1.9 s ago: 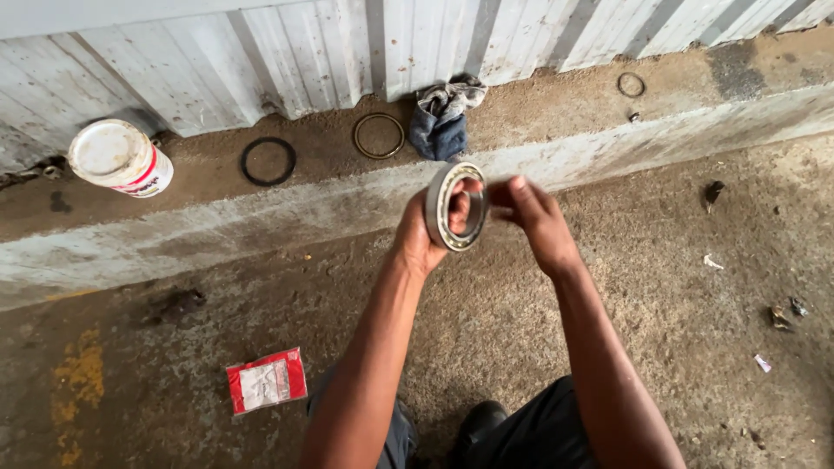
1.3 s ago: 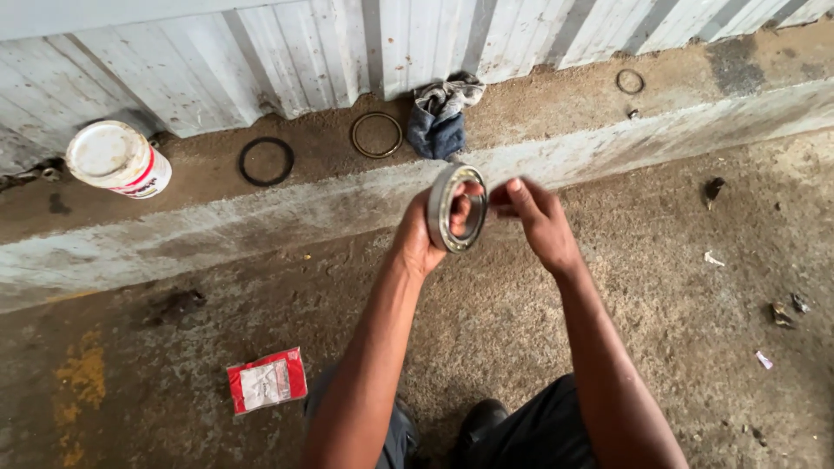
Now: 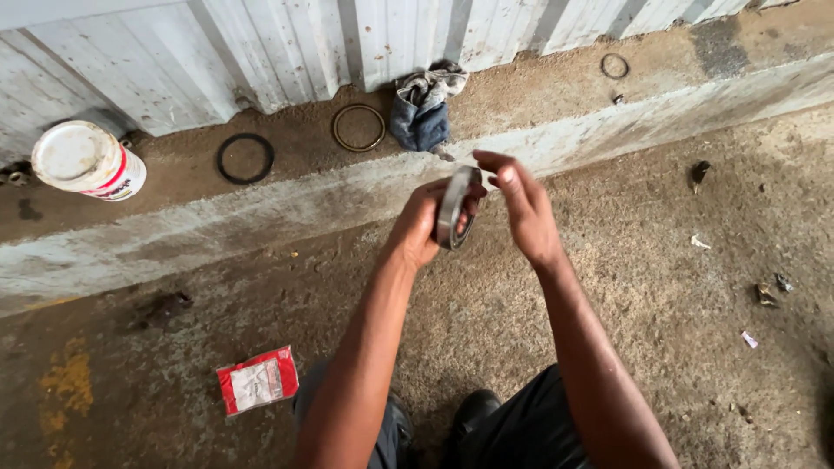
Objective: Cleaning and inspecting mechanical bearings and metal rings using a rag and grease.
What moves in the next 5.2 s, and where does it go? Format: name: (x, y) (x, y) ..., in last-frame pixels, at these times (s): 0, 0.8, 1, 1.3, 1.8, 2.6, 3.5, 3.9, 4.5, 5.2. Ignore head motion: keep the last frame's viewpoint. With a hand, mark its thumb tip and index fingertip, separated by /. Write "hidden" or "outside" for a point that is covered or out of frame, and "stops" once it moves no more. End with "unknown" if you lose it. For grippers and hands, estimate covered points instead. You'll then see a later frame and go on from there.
steel ball bearing: (457, 207) (470, 210) (464, 208) (460, 204) (459, 205) (455, 196) (481, 201) (485, 206) (473, 200) (463, 198)
left hand: (457, 184)/(476, 183) (473, 194)/(487, 193) (464, 191)/(479, 187) (459, 187)/(476, 179) (460, 188)/(477, 185) (451, 180)/(466, 173) (476, 185)/(488, 180) (480, 190)/(495, 187) (478, 183)/(488, 179) (469, 181)/(480, 177)
right hand: (504, 170)/(480, 168) (520, 167)/(486, 191) (524, 168)/(486, 166) (521, 167)/(489, 188) (517, 170)/(487, 169) (502, 205)/(476, 188) (492, 203)/(476, 182) (504, 194)/(486, 163) (485, 206)/(472, 186) (496, 206)/(478, 198)

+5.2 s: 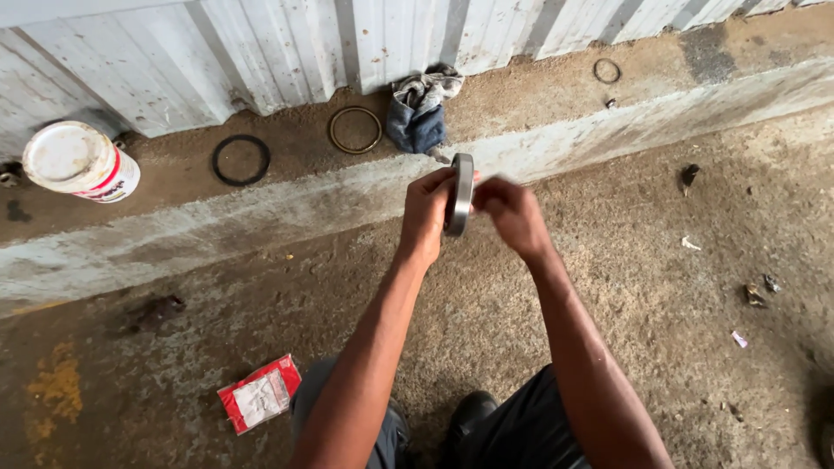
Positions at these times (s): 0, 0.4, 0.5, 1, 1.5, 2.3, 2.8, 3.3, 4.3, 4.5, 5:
steel ball bearing: (459, 195) (475, 204) (470, 202) (459, 196) (462, 200) (465, 201) (450, 190) (456, 197) (436, 188) (454, 198) (454, 211)
left hand: (465, 179)/(476, 175) (476, 189)/(490, 185) (478, 186)/(489, 184) (468, 184)/(477, 177) (470, 184)/(480, 183) (467, 186)/(480, 181) (433, 171)/(457, 169) (441, 178)/(465, 180) (417, 167)/(441, 170) (445, 173)/(460, 185) (462, 186)/(474, 192)
right hand: (491, 204)/(473, 196) (484, 213)/(469, 206) (489, 206)/(474, 194) (492, 207)/(477, 200) (489, 213)/(474, 205) (471, 226)/(460, 233) (478, 214)/(474, 222) (492, 189)/(481, 181) (500, 177)/(473, 221) (528, 165)/(485, 175) (475, 200)/(449, 183)

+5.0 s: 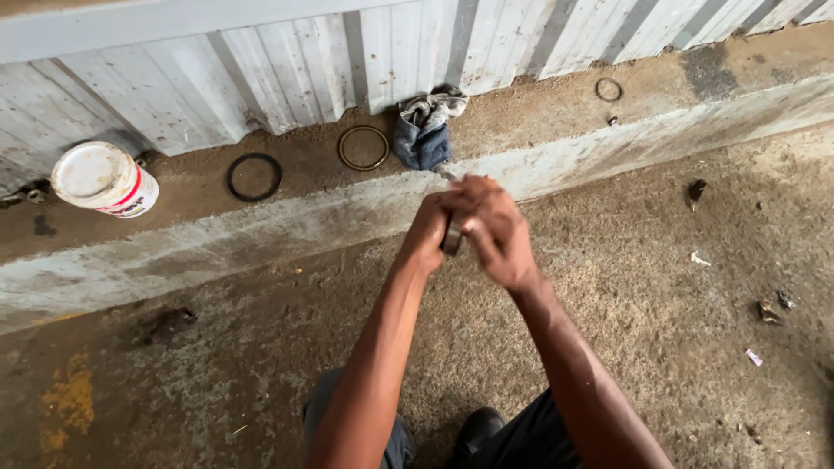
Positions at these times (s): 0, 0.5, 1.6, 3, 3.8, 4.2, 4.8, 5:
steel ball bearing: (455, 221) (439, 198) (491, 238) (445, 186) (479, 237) (468, 219) (458, 219) (461, 222)
left hand: (464, 197)/(476, 203) (423, 176)/(444, 178) (487, 211)/(509, 221) (422, 174)/(434, 166) (501, 224)/(502, 232) (470, 198)/(485, 199) (431, 168)/(446, 185) (446, 174)/(447, 193)
right hand: (475, 211)/(451, 194) (499, 188)/(484, 232) (503, 215)/(501, 207) (551, 180)/(526, 216) (497, 201)/(504, 175) (530, 178)/(510, 178) (500, 194)/(485, 187) (505, 193)/(487, 183)

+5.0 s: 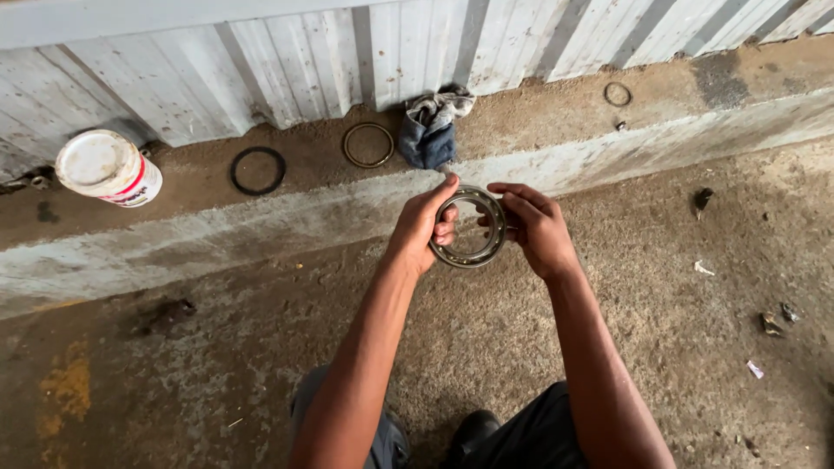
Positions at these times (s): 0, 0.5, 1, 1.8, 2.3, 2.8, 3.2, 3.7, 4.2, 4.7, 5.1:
steel ball bearing: (467, 227) (470, 232) (451, 208) (464, 203) (478, 249) (470, 213) (457, 201) (447, 197) (458, 204) (446, 196) (459, 191)
left hand: (452, 178)/(453, 197) (456, 182)/(460, 200) (419, 170)/(425, 188) (420, 180)/(441, 186) (481, 212)/(483, 231) (446, 178)/(457, 200) (424, 171)/(440, 193) (419, 170)/(436, 191) (432, 174)/(446, 196) (421, 172)/(437, 190) (420, 177)/(444, 183)
right hand: (511, 197)/(493, 187) (515, 203)/(471, 198) (519, 243)/(479, 202) (505, 223)/(535, 186) (515, 223)/(512, 178) (519, 215)/(503, 206) (523, 230)/(526, 185) (521, 229)/(481, 194) (522, 205)/(477, 172) (485, 273)/(461, 223) (501, 215)/(512, 190)

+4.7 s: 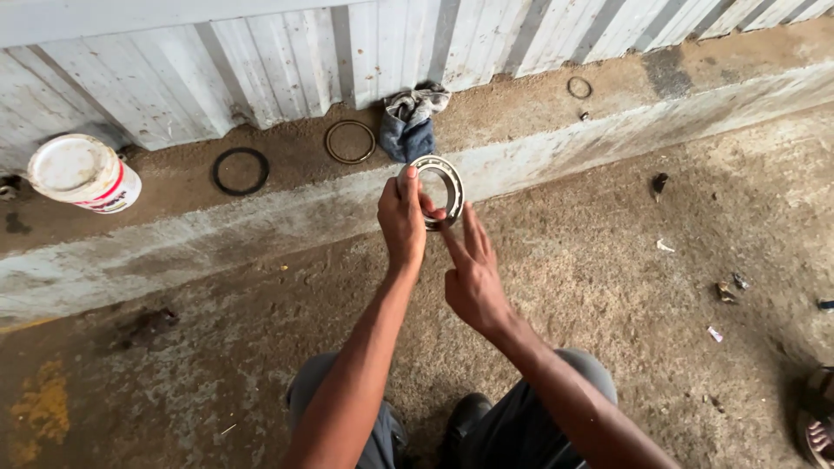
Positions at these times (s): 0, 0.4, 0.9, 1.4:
steel ball bearing: (431, 193) (444, 188) (476, 218) (455, 196)
left hand: (408, 170)/(422, 188) (407, 175)/(429, 181) (461, 186)/(467, 221) (438, 177)/(450, 199)
right hand: (472, 264)/(447, 217) (484, 207)/(492, 185) (517, 200)/(512, 169) (520, 231)/(483, 197)

